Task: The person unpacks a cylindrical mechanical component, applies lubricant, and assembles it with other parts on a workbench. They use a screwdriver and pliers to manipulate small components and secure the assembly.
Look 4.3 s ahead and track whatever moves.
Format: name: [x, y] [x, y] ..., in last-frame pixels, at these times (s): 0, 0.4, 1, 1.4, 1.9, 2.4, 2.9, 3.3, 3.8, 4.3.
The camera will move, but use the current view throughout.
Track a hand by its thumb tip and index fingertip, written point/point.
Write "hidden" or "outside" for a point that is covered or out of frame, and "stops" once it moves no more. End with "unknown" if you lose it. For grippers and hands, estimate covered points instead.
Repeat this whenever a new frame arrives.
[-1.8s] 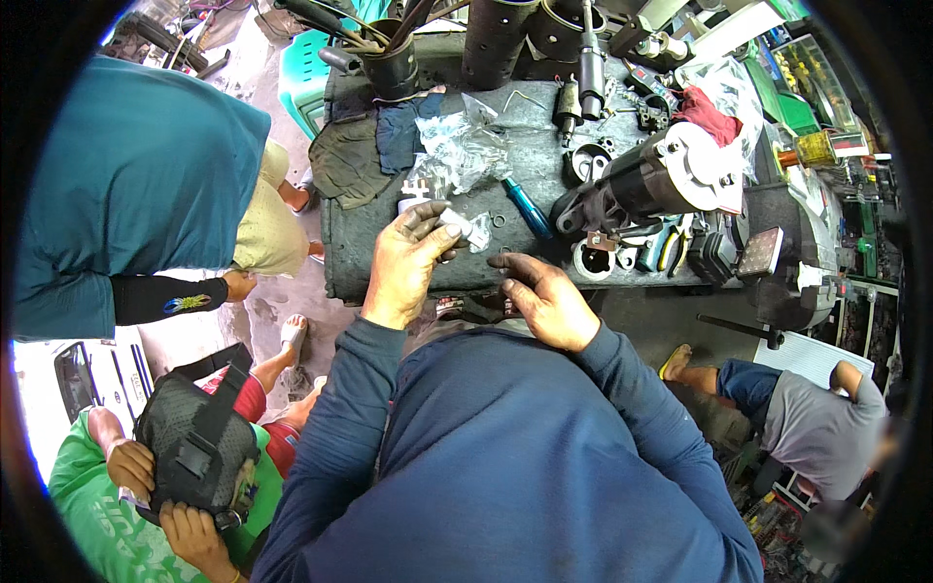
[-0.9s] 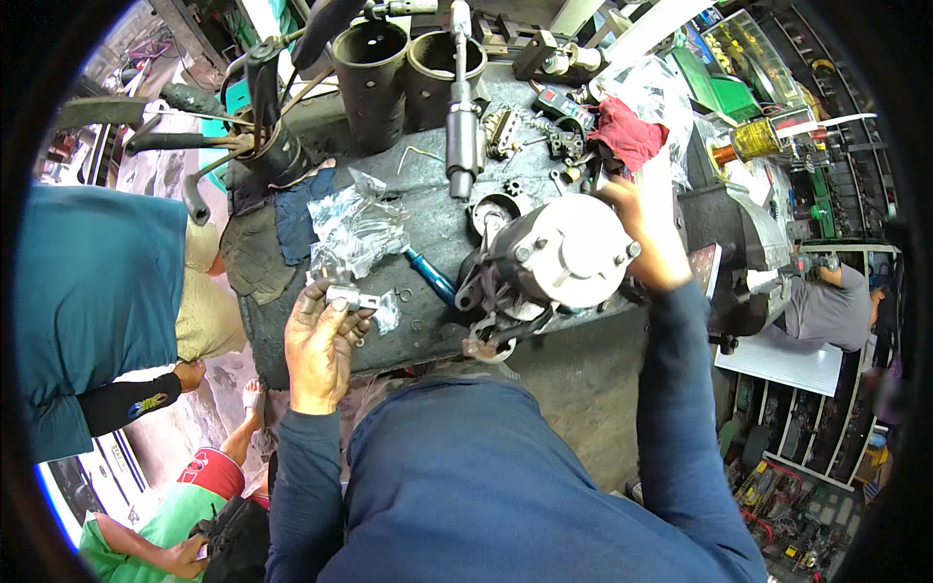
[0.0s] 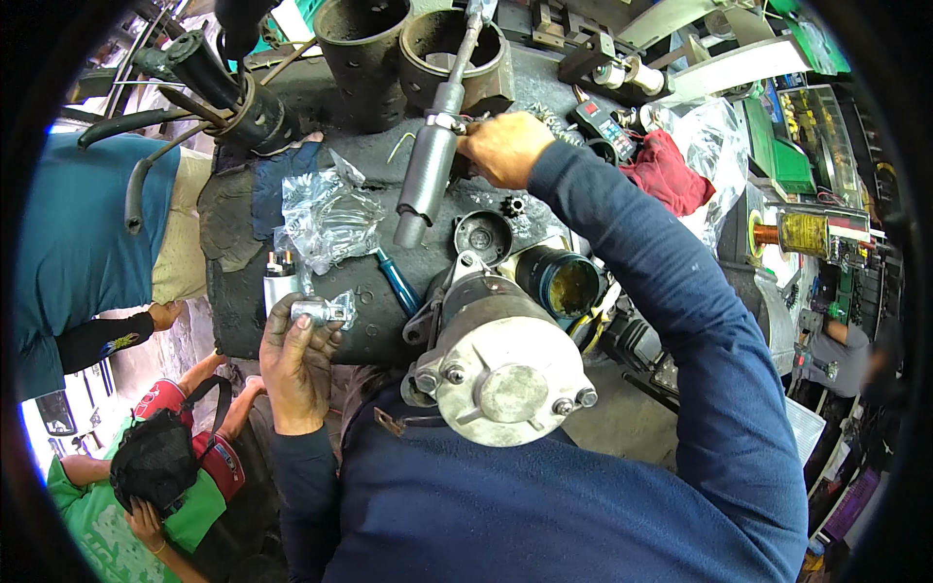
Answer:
small silver metal plunger: [318, 310] [323, 306] [319, 310] [322, 304] [300, 295] [269, 298] [261, 306] [258, 308] [268, 308] [277, 323]
left hand: [302, 320]/[299, 295] [307, 315]/[302, 290] [301, 320]/[300, 296] [310, 314]/[298, 289] [288, 306]/[283, 288] [258, 310]/[251, 289] [258, 319]/[251, 299] [251, 323]/[245, 302] [262, 319]/[255, 297] [271, 335]/[262, 317]
right hand: [483, 164]/[475, 147] [493, 232]/[456, 209] [493, 219]/[459, 187] [505, 214]/[473, 183] [529, 224]/[513, 185] [689, 340]/[693, 297] [319, 396]/[298, 344] [307, 376]/[287, 319] [450, 479]/[438, 448] [492, 222]/[486, 209]

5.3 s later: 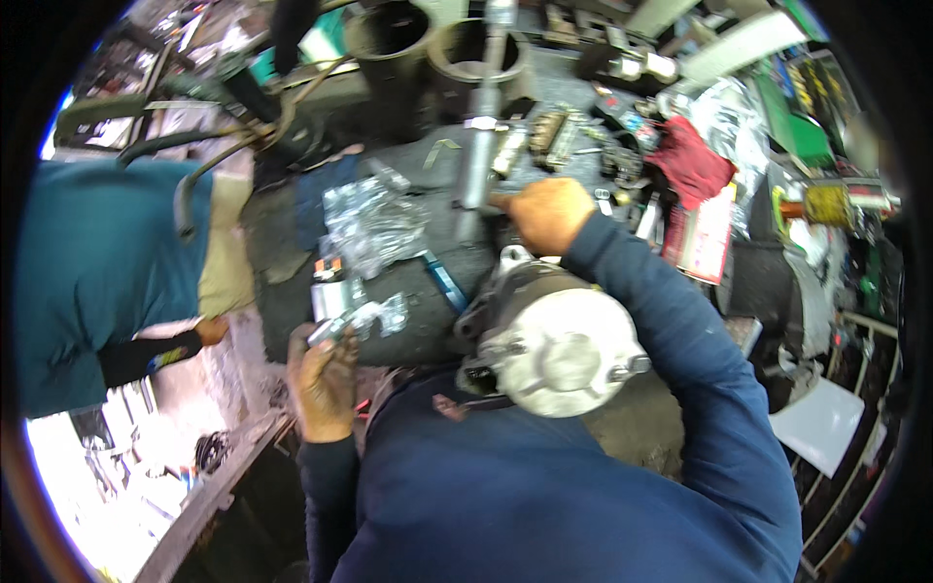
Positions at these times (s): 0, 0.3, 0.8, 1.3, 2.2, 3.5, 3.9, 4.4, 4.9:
small silver metal plunger: [329, 329] [332, 322] [317, 314] [311, 319] [306, 305] hidden [363, 320] [381, 324] [381, 324]
red rag: [690, 162] [690, 162] [690, 162] [690, 162] [690, 162] [690, 162] [690, 162] [668, 149] [689, 160]
left hand: [326, 342]/[318, 326] [320, 339]/[309, 323] [314, 327]/[300, 321] [307, 335]/[292, 329] [306, 322]/[294, 309] [372, 333]/[361, 314] [379, 348]/[362, 316] [381, 403]/[364, 371] [384, 379]/[367, 353]
right hand: [523, 223]/[509, 208] [627, 179]/[612, 140] [369, 410]/[364, 396] [351, 400]/[352, 386] [289, 542]/[309, 499] [534, 410]/[541, 390] [690, 324]/[715, 299] [674, 166]/[673, 143] [707, 156]/[719, 153]

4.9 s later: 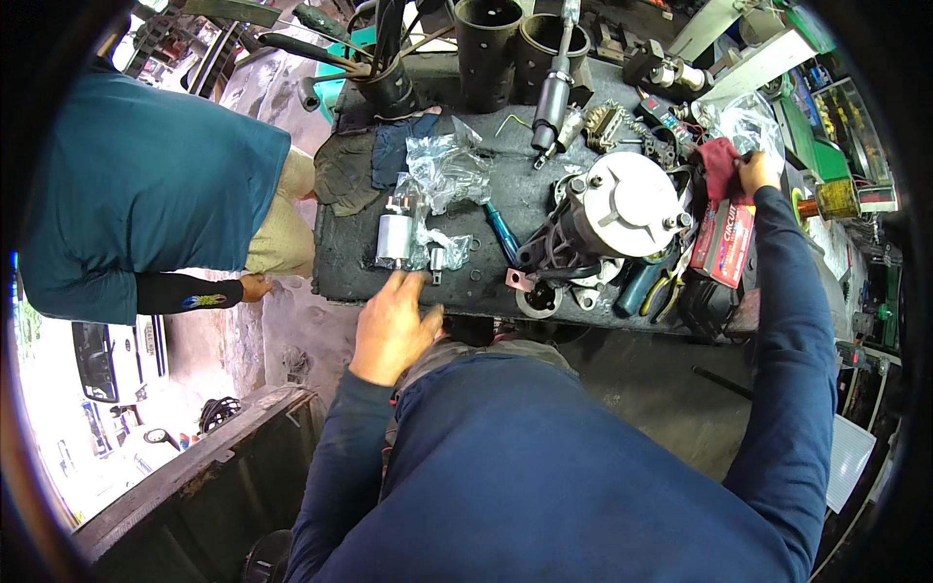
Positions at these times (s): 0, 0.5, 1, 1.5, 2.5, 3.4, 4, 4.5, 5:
small clear plastic parts bag: [448, 248] [448, 248] [448, 248] [441, 233] [417, 261] [423, 264] [423, 256] [424, 262] [416, 254]
left hand: [435, 309]/[423, 281] [452, 239]/[452, 232] [393, 245]/[395, 223] [412, 281]/[413, 264] [417, 274]/[408, 256] [415, 272]/[412, 262] [420, 261]/[421, 259] [416, 256]/[416, 260] [412, 254]/[414, 258]
right hand: [734, 161]/[745, 160] [841, 229]/[850, 193] [445, 290]/[450, 272] [459, 235]/[468, 227] [425, 271]/[426, 245] [432, 267]/[429, 257] [433, 275]/[433, 254] [439, 278]/[441, 260] [428, 279]/[434, 261]

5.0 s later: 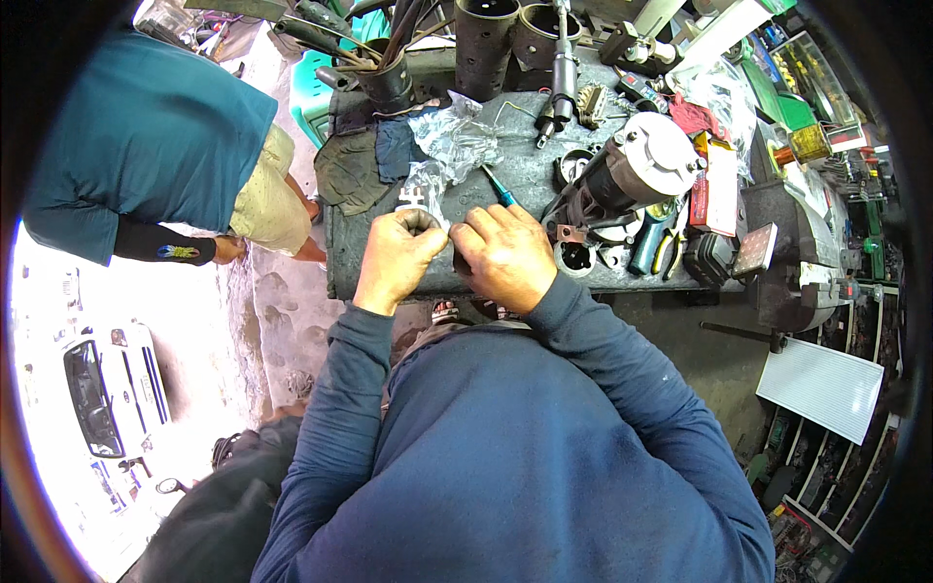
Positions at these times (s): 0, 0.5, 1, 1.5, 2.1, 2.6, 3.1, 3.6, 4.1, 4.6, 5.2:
small clear plastic parts bag: [446, 233] [434, 229] [459, 211] [453, 241] [461, 243] [476, 244] [472, 235] [472, 238] [482, 256] [464, 274] [430, 251]
left hand: [438, 236]/[440, 240] [422, 227]/[431, 224] [447, 244]/[455, 237] [454, 275]/[443, 268] [406, 256]/[406, 233] [418, 241]/[434, 234] [442, 226]/[436, 223] [450, 232]/[445, 223] [455, 272]/[451, 267] [443, 302]/[439, 300] [372, 279]/[367, 271]
right hand: [459, 258]/[464, 238] [462, 222]/[461, 208] [475, 193]/[470, 190] [450, 220]/[452, 231] [498, 224]/[487, 224] [513, 231]/[494, 228] [498, 230]/[477, 228] [494, 228]/[468, 228] [472, 244]/[456, 248] [473, 241]/[460, 244] [477, 258]/[468, 265]

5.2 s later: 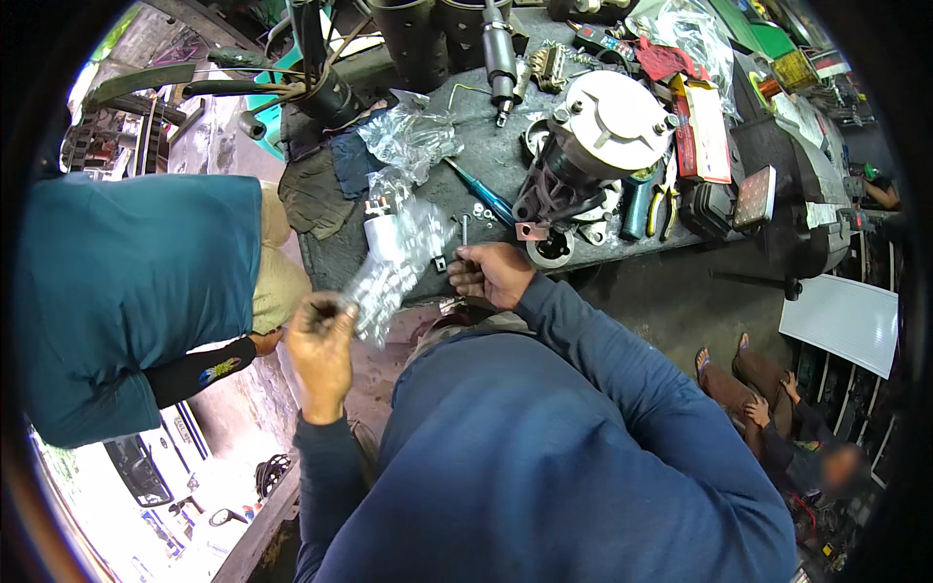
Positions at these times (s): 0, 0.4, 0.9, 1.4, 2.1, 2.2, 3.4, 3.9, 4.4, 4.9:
small silver metal plunger: [439, 261] [439, 261] [439, 261] [439, 261] [439, 261] [439, 261] [439, 261] [438, 240] [481, 279] [602, 310]
small clear plastic parts bag: [394, 270] [412, 123] [409, 114] stops
silver cylindrical solenoid body: [383, 233] [383, 233] [383, 233] [387, 232] [384, 267] [387, 270] [414, 272] [365, 265] [394, 231] [418, 228]
small metal coil spring: [465, 229] [465, 229] [459, 242] [454, 256] [447, 298] [450, 304] [415, 273] [372, 265] [401, 230] hidden
left hand: [350, 303]/[343, 297] [364, 145]/[359, 137] [365, 254]/[348, 243] [405, 218]/[363, 196] [358, 244]/[382, 245] [364, 247]/[386, 248] [391, 246]/[423, 242] [350, 235]/[366, 242] [389, 194]/[400, 203] [411, 196]/[380, 202]
right hand: [460, 249]/[453, 257] [461, 247]/[461, 252] [460, 225]/[479, 211] [455, 253]/[457, 236] [482, 313]/[480, 292] [490, 317]/[486, 297] [439, 290]/[433, 275] [436, 257]/[462, 249] [473, 291]/[492, 295] [596, 319]/[609, 333]

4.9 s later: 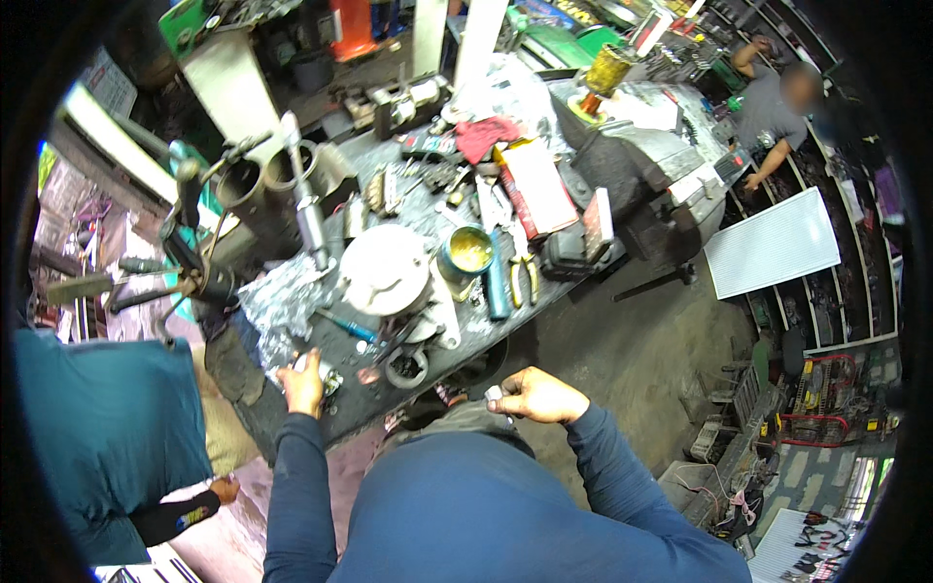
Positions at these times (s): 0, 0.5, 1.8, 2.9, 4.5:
small silver metal plunger: [496, 396] [536, 333] [705, 329] hidden [765, 260]
plastic oil bottle with green cap and label: hidden [732, 115] [732, 115] [721, 107] [759, 208]
left hand: [313, 351]/[292, 361] [303, 352]/[272, 365] [717, 332]/[705, 320] [710, 168]/[695, 165] [776, 272]/[772, 270]
right hand: [489, 407]/[511, 412] [535, 343]/[546, 350] [762, 317]/[757, 313] [725, 113]/[733, 117] [777, 203]/[781, 207]

